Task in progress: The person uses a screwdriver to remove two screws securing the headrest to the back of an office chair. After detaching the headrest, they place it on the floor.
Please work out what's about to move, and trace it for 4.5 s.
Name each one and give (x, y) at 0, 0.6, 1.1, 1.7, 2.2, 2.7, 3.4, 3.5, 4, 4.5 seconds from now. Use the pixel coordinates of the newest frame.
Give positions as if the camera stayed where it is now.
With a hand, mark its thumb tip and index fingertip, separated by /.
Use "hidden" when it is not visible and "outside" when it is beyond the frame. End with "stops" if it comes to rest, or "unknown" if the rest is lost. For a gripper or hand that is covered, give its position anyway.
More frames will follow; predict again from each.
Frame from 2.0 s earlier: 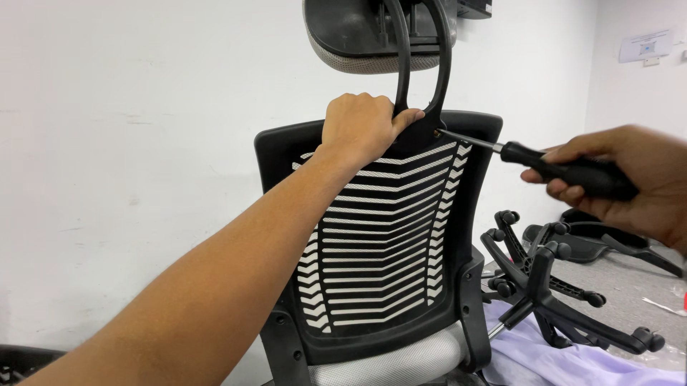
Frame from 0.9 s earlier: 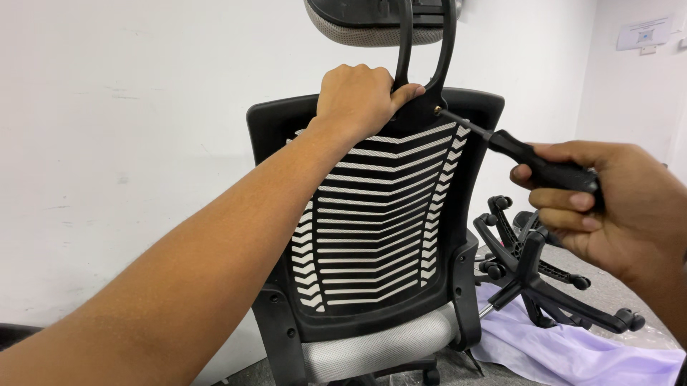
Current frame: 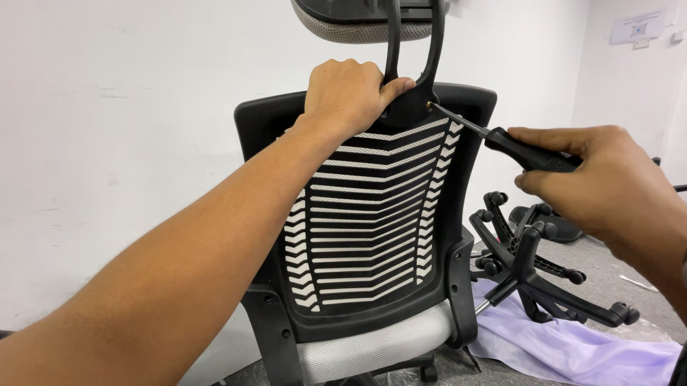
black-handled screwdriver: (513, 147) (517, 137) (533, 119) (529, 142) (522, 128) (514, 136) (514, 137) (521, 132) (517, 146) (513, 147)
right hand: (521, 185)/(517, 149) (533, 162)/(529, 146) (579, 106)/(538, 129) (562, 133)/(547, 152) (537, 153)/(541, 145) (543, 147)/(532, 149) (536, 138)/(534, 147) (557, 119)/(532, 144) (526, 184)/(526, 155) (537, 182)/(530, 151)

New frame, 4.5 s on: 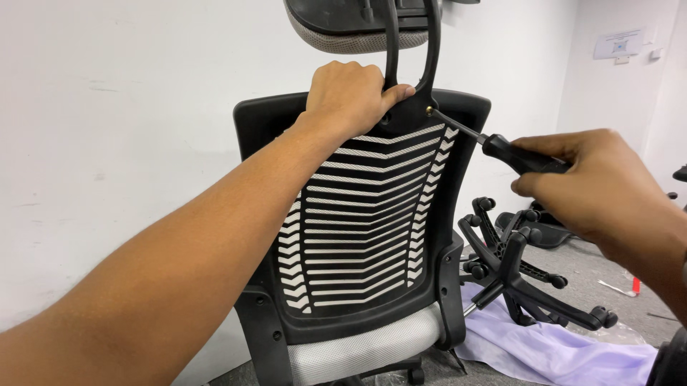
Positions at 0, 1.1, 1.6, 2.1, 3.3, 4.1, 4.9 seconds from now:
black-handled screwdriver: (508, 153) (523, 132) (508, 140) (519, 150) (503, 155) (502, 153) (502, 149)
grey mesh headrest with black bracket: (388, 34) (386, 39) (387, 33) (391, 32) (404, 40) (422, 33) (425, 29)
left hand: (418, 92)/(365, 116) (415, 93)/(363, 116) (414, 92)/(363, 116) (416, 92)/(364, 114) (417, 85)/(365, 108) (412, 118)/(371, 104) (415, 122)/(373, 106)
right hand: (530, 188)/(524, 158) (563, 127)/(531, 130) (526, 160)/(521, 138) (534, 167)/(521, 158) (533, 152)/(520, 167) (523, 147)/(498, 172) (509, 170)/(507, 161)

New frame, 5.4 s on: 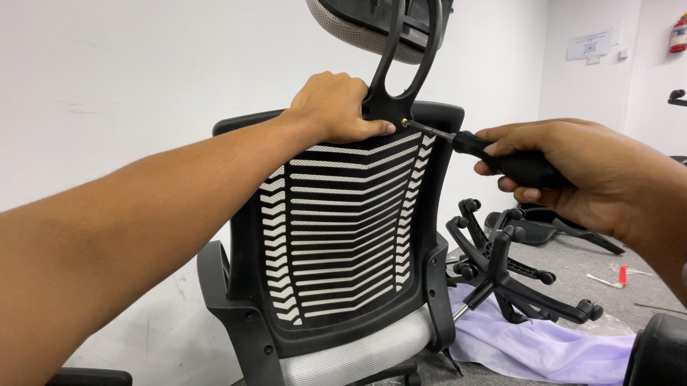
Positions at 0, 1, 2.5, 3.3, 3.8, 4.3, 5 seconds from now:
black-handled screwdriver: (481, 148) (485, 156) (474, 172) (471, 155) (475, 165) (474, 161) (491, 148)
right hand: (499, 149)/(489, 150) (500, 165)/(486, 154) (492, 166)/(483, 185) (481, 160)/(475, 167) (487, 164)/(482, 180) (497, 199)/(494, 172) (521, 188)/(521, 160)

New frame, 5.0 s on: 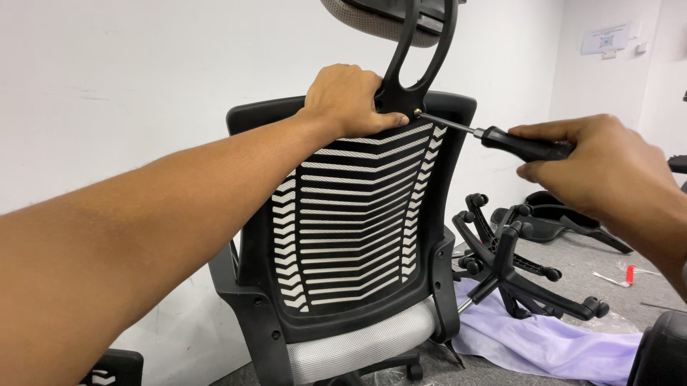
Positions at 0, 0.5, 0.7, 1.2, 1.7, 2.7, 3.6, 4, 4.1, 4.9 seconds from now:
black-handled screwdriver: (505, 142) (494, 150) (494, 155) (501, 150) (497, 152) (495, 141) (501, 146) (500, 140) stops
right hand: (534, 183)/(535, 155) (507, 186)/(507, 156) (503, 189)/(519, 167) (525, 189)/(523, 154) (521, 152)/(517, 169) (509, 166)/(512, 146) (519, 152)/(513, 147) (528, 168)/(502, 136) (539, 187)/(514, 153) (526, 171)/(524, 148)

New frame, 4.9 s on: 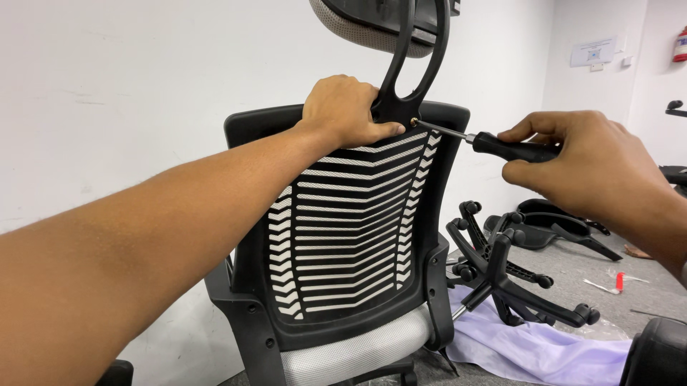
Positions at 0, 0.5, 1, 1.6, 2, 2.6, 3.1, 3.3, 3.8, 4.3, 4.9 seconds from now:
black-handled screwdriver: (495, 147) (491, 159) (490, 153) (488, 161) (485, 161) (486, 160) (499, 166) (496, 161) (450, 111) (438, 104) (449, 97)
right hand: (520, 178)/(518, 155) (522, 153)/(506, 171) (504, 168)/(492, 150) (501, 196)/(500, 166) (499, 173)/(500, 177) (494, 173)/(502, 185) (504, 200)/(526, 170) (485, 188)/(500, 190) (411, 115)/(420, 126) (414, 123)/(421, 124) (416, 117)/(420, 126)

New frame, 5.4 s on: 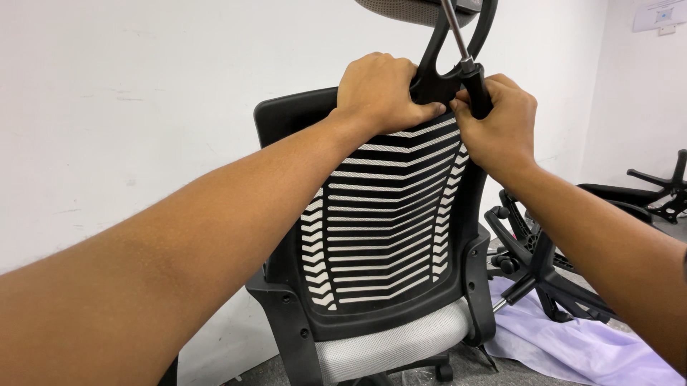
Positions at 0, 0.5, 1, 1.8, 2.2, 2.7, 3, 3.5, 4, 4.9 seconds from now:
black-handled screwdriver: (472, 77) (493, 71) (476, 74) (502, 74) (476, 78) (477, 73) (502, 70) (480, 72) (492, 65) (483, 69)

